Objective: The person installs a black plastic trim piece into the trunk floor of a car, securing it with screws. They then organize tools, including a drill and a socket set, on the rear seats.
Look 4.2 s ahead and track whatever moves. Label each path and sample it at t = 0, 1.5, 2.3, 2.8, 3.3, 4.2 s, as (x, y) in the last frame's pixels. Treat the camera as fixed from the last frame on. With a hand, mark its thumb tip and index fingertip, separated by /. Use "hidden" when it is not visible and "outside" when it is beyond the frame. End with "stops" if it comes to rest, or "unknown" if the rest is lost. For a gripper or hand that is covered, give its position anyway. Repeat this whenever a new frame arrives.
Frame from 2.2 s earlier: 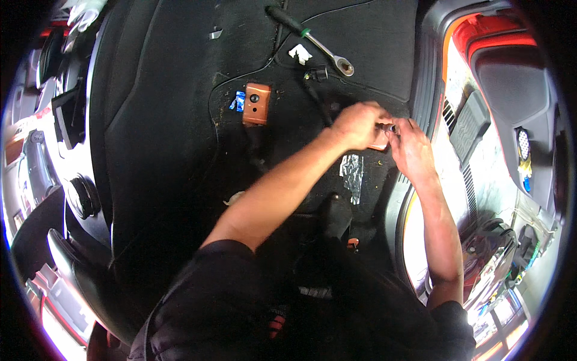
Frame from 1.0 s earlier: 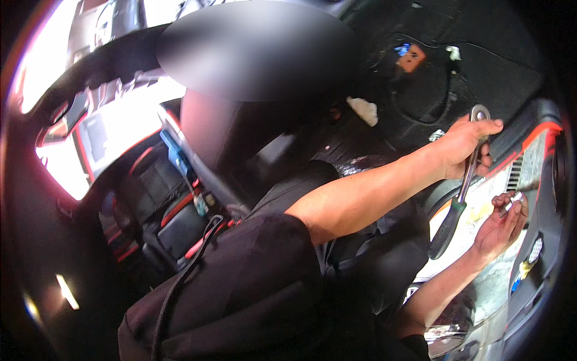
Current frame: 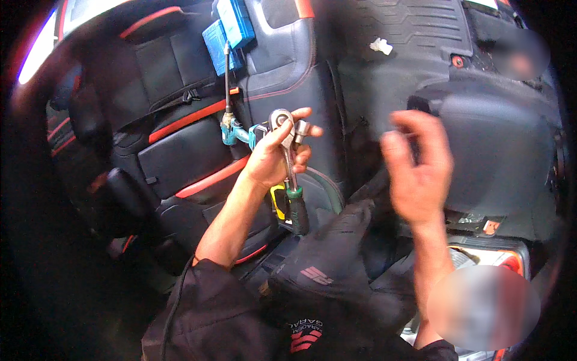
green-handled ratchet wrench: (291, 173) (259, 105) stops
chrome bit socket: (301, 131) (302, 62) (279, 108) (264, 137) (297, 108) (295, 112)
steel bit socket: hidden (236, 43) (294, 113) hidden hidden hidden
long extension bar: (227, 79) (237, 56) (281, 112) (257, 114) (278, 112) (281, 114)
teal cordless impact driver: (238, 134) (256, 136) (245, 133) (228, 138) (242, 137) (245, 136)
left hand: (284, 117)/(311, 109) (232, 54)/(245, 63) (299, 116)/(296, 111) (260, 116)/(276, 117) (294, 118)/(288, 107) (299, 116)/(295, 111)
right hand: (391, 136)/(400, 116) (307, 62)/(311, 62) (290, 127)/(316, 119) (267, 130)/(283, 125) (300, 114)/(298, 100) (296, 118)/(296, 106)

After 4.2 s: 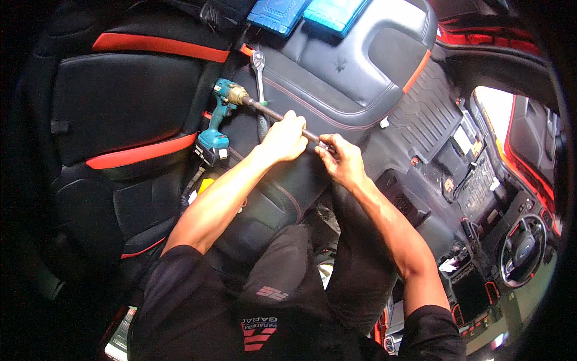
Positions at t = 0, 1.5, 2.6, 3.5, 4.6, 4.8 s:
steel bit socket: hidden (340, 80) hidden hidden (422, 105) (392, 104)
long extension bar: (283, 120) (295, 106) stops
dark blue socket set case: (278, 14) (278, 14) (332, 68) (380, 93) (395, 60) (395, 60)
left hand: (303, 137)/(301, 128) (344, 57)/(338, 58) (322, 81)/(315, 70) (384, 82)/(355, 76) (397, 73)/(396, 63) (386, 108)/(385, 101)
right hand: (318, 149)/(324, 137) (333, 88)/(335, 72) (383, 83)/(371, 86) (393, 87)/(400, 86) (436, 100)/(435, 94) (399, 104)/(400, 100)

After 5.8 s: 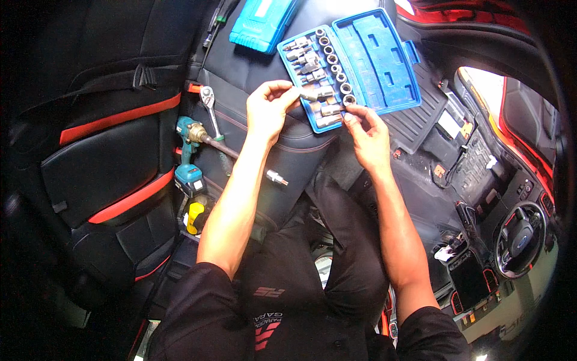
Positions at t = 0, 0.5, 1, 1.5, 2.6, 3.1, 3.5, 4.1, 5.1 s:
steel bit socket: (308, 94) (329, 96) (325, 100) (323, 100) (331, 107) (292, 135) (263, 154) (267, 155) (338, 112)
left hand: (295, 92)/(289, 85) (328, 105)/(327, 98) (318, 108)/(321, 92) (316, 111)/(319, 95) (330, 128)/(324, 107) (291, 136)/(289, 126) (258, 154)/(260, 147) (262, 156)/(265, 150) (333, 124)/(339, 113)
right hand: (346, 117)/(347, 107) (346, 117)/(348, 108) (394, 107)/(401, 100) (404, 92)/(404, 92) (399, 95)/(402, 92) (358, 112)/(359, 93) (331, 115)/(328, 107) (337, 99)/(346, 102) (399, 123)/(407, 119)

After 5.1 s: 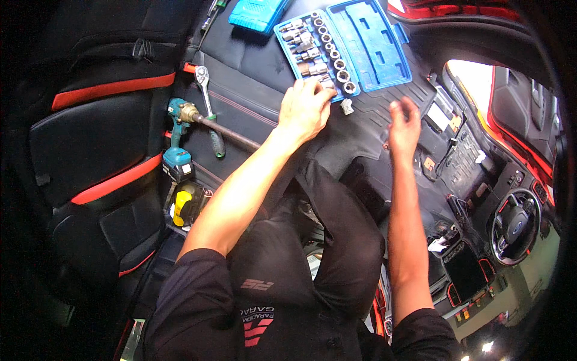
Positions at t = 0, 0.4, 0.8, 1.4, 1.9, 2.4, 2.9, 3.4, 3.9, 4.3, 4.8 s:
dark blue socket set case: (338, 51) (338, 55) (336, 54) (336, 54) (337, 52) (335, 50) (311, 55) (313, 47) (312, 76) (247, 14) (212, 18)
left hand: (325, 102)/(331, 91) (313, 80)/(313, 69) (308, 49)/(308, 38) (292, 42)/(285, 48) (298, 51)/(287, 54) (291, 49)/(280, 47) (263, 53)/(262, 57) (303, 64)/(296, 68) (298, 67)/(296, 87) (216, 101)/(210, 103) (261, 169)/(248, 157)
right hand: (390, 104)/(397, 101) (395, 67)/(403, 68) (392, 75)/(402, 67) (391, 75)/(404, 67) (393, 73)/(409, 65) (387, 74)/(405, 64) (311, 80)/(323, 57) (315, 80)/(329, 53) (322, 89)/(327, 90) (260, 23)/(267, 29) (346, 142)/(349, 133)

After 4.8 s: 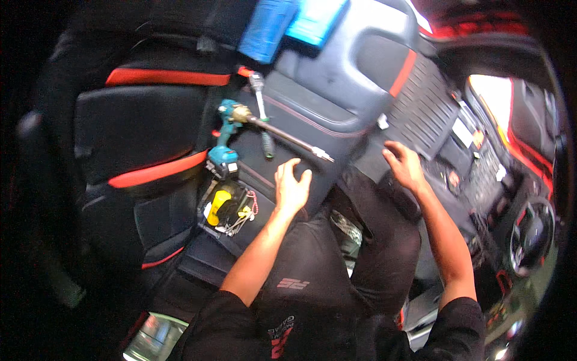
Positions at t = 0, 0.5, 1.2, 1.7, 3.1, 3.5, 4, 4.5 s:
dark blue socket set case: (267, 29) (267, 25) (346, 28) (359, 27) (349, 28) (346, 28) (317, 15) (317, 15)
light blue tool case: (317, 18) (317, 18) (317, 18) (317, 18) (317, 18) (304, 15) (276, 9) (276, 9)
bunch of screwdriver and metal tools: (268, 21) (268, 21) (268, 21) (268, 21) (268, 26) (259, 21) (285, 28) (337, 27)
left hand: (306, 173)/(294, 161) (272, 63)/(249, 40) (333, 62)/(325, 22) (368, 45)/(359, 18) (265, 44)/(257, 34) (261, 38)/(249, 36) (296, 45)/(285, 45) (342, 42)/(326, 35)
right hand: (384, 150)/(387, 142) (420, 204)/(427, 202) (419, 211)/(424, 208) (420, 210)/(426, 206) (347, 60)/(373, 34) (346, 58)/(371, 34) (341, 51)/(361, 29) (370, 78)/(389, 57)

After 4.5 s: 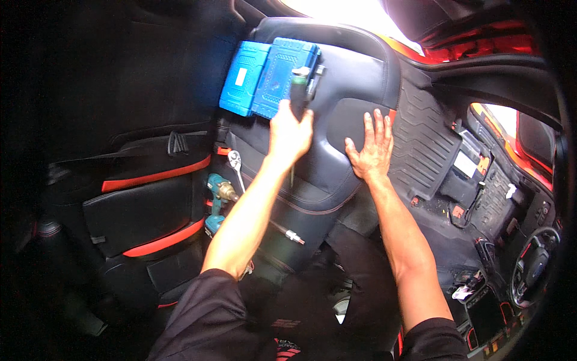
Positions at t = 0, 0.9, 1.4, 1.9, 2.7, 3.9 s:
green-handled ratchet wrench: (241, 180) (241, 180) (238, 172) (251, 177) (318, 118) (318, 118)
long extension bar: (275, 226) (275, 226) (275, 226) (275, 226) (275, 226) (333, 74)
bunch of screwdriver and metal tools: (301, 97) (318, 84) (314, 92) stops
left hand: (311, 110)/(295, 103) (338, 93)/(327, 77) (244, 174)/(231, 169) (262, 166)/(253, 161) (230, 196)/(212, 180) (233, 198)/(207, 177)

